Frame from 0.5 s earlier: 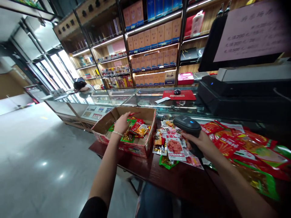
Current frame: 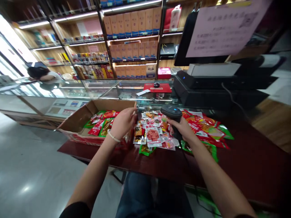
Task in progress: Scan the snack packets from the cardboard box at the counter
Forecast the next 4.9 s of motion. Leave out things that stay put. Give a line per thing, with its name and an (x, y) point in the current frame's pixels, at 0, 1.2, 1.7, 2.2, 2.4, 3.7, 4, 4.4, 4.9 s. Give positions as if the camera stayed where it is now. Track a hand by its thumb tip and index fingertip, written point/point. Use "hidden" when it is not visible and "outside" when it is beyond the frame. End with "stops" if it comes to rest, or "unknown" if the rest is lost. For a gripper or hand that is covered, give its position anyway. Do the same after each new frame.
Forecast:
black handheld barcode scanner: (172, 115) (176, 123) (174, 124) (177, 123) (176, 124) (211, 114) (210, 114) (188, 118) (182, 120)
small clear and orange snack packet: hidden (154, 116) (153, 116) (145, 103) (118, 99) hidden hidden hidden hidden
narrow red snack packet: hidden (184, 114) (184, 114) (184, 114) (184, 114) (188, 115) (176, 106) (160, 111) (163, 114)
left hand: (135, 116)/(138, 110) (154, 116)/(153, 114) (155, 117)/(154, 115) (144, 105)/(146, 99) (120, 104)/(122, 97) (180, 122)/(182, 117) (170, 110)/(170, 107) (160, 117)/(159, 113) (161, 119)/(161, 114)
right hand: (167, 120)/(168, 122) (171, 128)/(173, 129) (170, 130)/(172, 130) (171, 128)/(174, 133) (170, 129)/(173, 134) (203, 117)/(204, 119) (201, 116)/(201, 120) (183, 122)/(184, 126) (177, 125)/(178, 126)

